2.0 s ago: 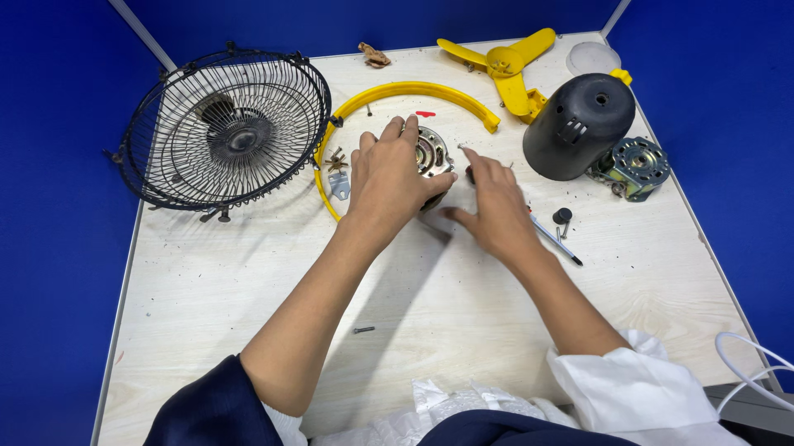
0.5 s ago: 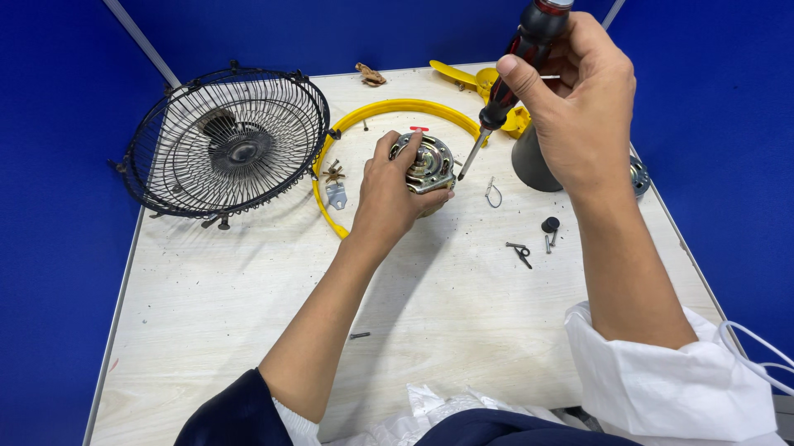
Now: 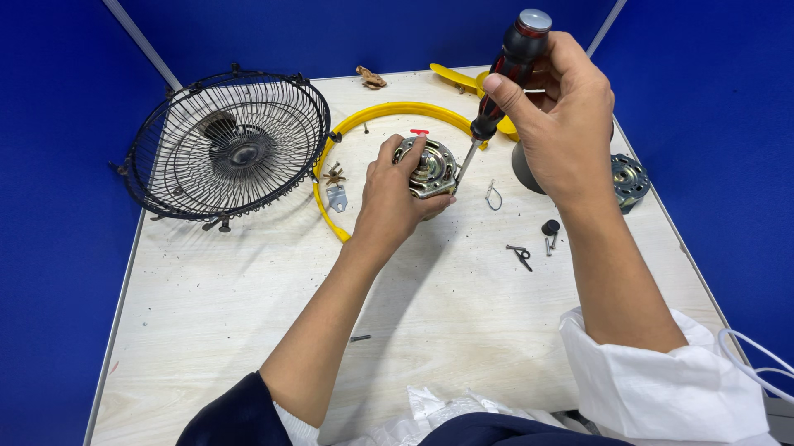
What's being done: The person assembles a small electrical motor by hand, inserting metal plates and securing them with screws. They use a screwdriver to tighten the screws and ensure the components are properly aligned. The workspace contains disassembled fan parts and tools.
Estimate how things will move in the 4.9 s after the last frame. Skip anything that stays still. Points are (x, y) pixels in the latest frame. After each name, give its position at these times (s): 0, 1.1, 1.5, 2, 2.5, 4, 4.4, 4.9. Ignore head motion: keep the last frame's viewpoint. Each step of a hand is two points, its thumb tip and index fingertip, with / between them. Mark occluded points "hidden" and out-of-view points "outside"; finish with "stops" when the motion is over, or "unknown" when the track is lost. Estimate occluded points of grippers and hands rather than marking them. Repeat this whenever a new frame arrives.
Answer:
small metal electric motor: (427, 168) (427, 169) (427, 169) (429, 170) (424, 167) (428, 190) (428, 193) (420, 188)
black and red screwdriver: (499, 97) (500, 104) (486, 102) (498, 104) (505, 97) (482, 98) (527, 109) (566, 112)
left hand: (456, 211)/(421, 140) (455, 209)/(423, 139) (452, 207)/(421, 139) (455, 210)/(424, 142) (450, 205)/(418, 136) (438, 177)/(414, 148) (446, 185)/(413, 162) (437, 172)/(409, 183)
right hand: (484, 80)/(505, 62) (506, 64)/(526, 12) (489, 80)/(512, 5) (470, 73)/(512, 61) (505, 89)/(508, 37) (443, 88)/(483, 79) (499, 77)/(527, 88) (541, 80)/(570, 92)

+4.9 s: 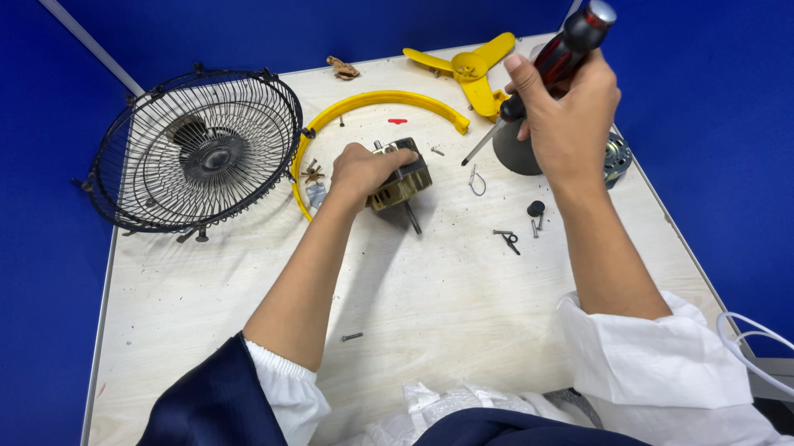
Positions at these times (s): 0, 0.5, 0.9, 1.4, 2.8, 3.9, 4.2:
small metal electric motor: (398, 176) (387, 150) (392, 151) (390, 155) (399, 149) (397, 157) (396, 158)
black and red screwdriver: (532, 87) (562, 89) (551, 85) (481, 63) (432, 59) (409, 58) (405, 64)
left hand: (414, 158)/(387, 172) (398, 143)/(369, 137) (415, 175)/(363, 104) (407, 183)/(397, 107) (416, 186)/(416, 106) (425, 143)/(413, 140) (421, 142)/(413, 140)
right hand: (506, 56)/(538, 66) (553, 45)/(577, 53) (540, 49)/(565, 55) (455, 35)/(499, 21) (377, 45)/(431, 22) (376, 72)/(398, 69) (476, 52)/(448, 73)

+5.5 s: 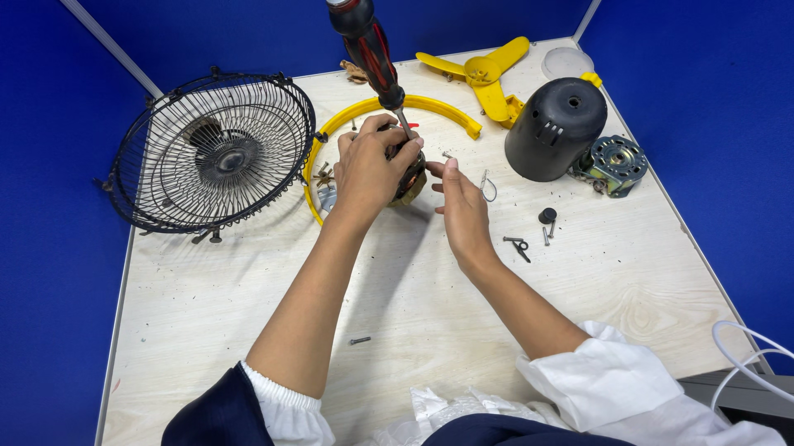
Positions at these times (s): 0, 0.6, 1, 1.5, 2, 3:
black and red screwdriver: (381, 74) (380, 77) (388, 81) (394, 81) (422, 71) (421, 74)
left hand: (422, 146)/(411, 144) (422, 145)/(410, 144) (422, 151)/(417, 145) (431, 151)/(422, 148) (435, 185)/(419, 128) (433, 184)/(415, 128)
right hand: (454, 161)/(431, 166) (442, 170)/(425, 163) (439, 153)/(438, 139) (394, 78)/outside (393, 69)/(413, 27) (402, 92)/(416, 59)

